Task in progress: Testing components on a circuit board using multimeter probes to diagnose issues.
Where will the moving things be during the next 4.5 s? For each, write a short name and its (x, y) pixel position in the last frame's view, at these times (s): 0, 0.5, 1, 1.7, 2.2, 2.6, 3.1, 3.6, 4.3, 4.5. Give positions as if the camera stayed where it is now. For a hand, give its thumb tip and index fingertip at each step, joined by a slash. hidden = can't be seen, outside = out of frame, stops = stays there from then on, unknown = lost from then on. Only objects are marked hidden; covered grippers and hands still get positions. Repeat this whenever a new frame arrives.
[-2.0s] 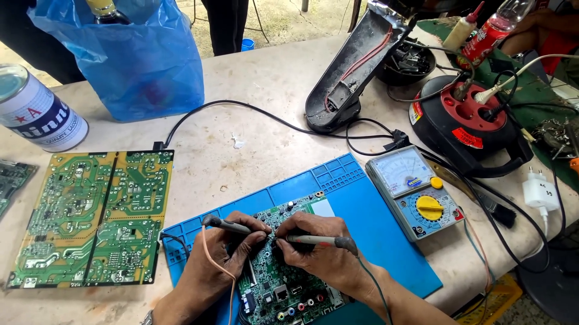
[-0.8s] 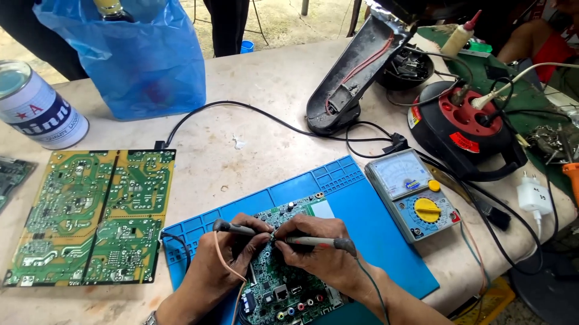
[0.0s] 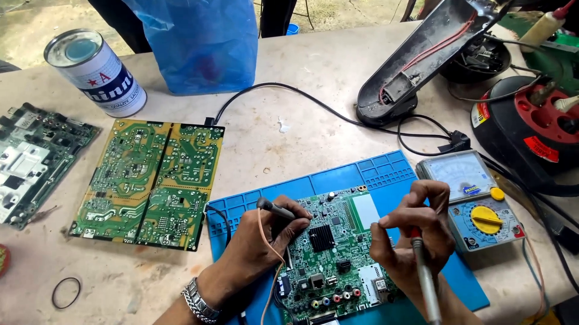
gray and black multimeter probe with orange lead: (280, 211) (279, 211) (240, 189) (251, 194) (249, 193) (249, 192) (250, 193) stops
gray and red multimeter probe with green lead: (423, 274) (418, 253) (411, 229) (408, 219) (447, 183) (418, 197) (409, 191) (401, 197) (453, 316) outside
left hand: (307, 223)/(308, 221) (307, 224)/(307, 219) (274, 190)/(276, 186) (283, 196)/(286, 191) (283, 195)/(284, 192) (281, 193)/(284, 190) (283, 194)/(284, 192) (283, 195)/(286, 192) (284, 199)/(287, 197) (286, 201)/(286, 196)
right hand: (375, 222)/(387, 220) outside/(528, 279) (374, 166)/(384, 162) (361, 152)/(351, 147) (367, 147)/(369, 135) (378, 146)/(357, 152) (355, 146)/(353, 182) (355, 142)/(342, 174) (419, 265)/(412, 255) (420, 270)/(412, 257)

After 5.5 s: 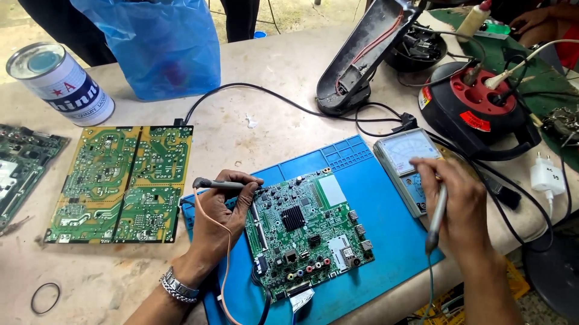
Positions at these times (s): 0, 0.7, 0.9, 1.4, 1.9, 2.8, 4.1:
gray and black multimeter probe with orange lead: (225, 185) (228, 186) (232, 191) (251, 190) (274, 189) (275, 186) (278, 185)
gray and red multimeter probe with green lead: (438, 209) (392, 163) (421, 173) (375, 176) (369, 182) (355, 178) (350, 185)
left hand: (256, 186)/(258, 183) (258, 185)/(260, 180) (263, 190)/(263, 184) (280, 192)/(281, 188) (301, 193)/(302, 191) stops
right hand: (422, 169)/(413, 161) (372, 133)/(368, 129) (396, 128)/(395, 130) (341, 144)/(334, 175) (321, 179)/(326, 176) (319, 184)/(313, 180) (311, 190)/(314, 191)

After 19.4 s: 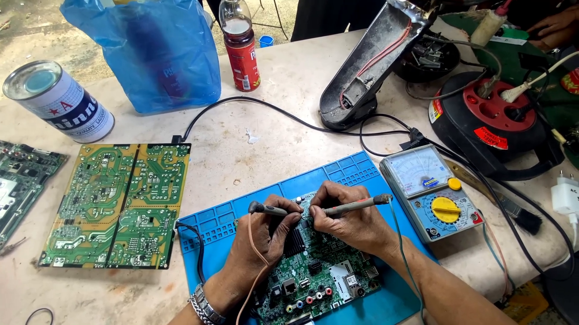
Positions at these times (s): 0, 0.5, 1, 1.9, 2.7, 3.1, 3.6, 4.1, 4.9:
gray and black multimeter probe with orange lead: (273, 210) (269, 210) (265, 213) (270, 213) (271, 213) (269, 212) (270, 212) (270, 212) (261, 214)
gray and red multimeter probe with green lead: (350, 206) (358, 202) (358, 206) (352, 212) (351, 211) (351, 210) (349, 211) (350, 210) (364, 200)
right hand: (310, 211)/(315, 214) (315, 203)/(317, 209) (313, 207)/(312, 205) (311, 219)/(311, 218) (312, 218)/(311, 220) (312, 216)/(311, 217) (311, 217)/(310, 218) (312, 217)/(311, 217) (322, 191)/(318, 191)

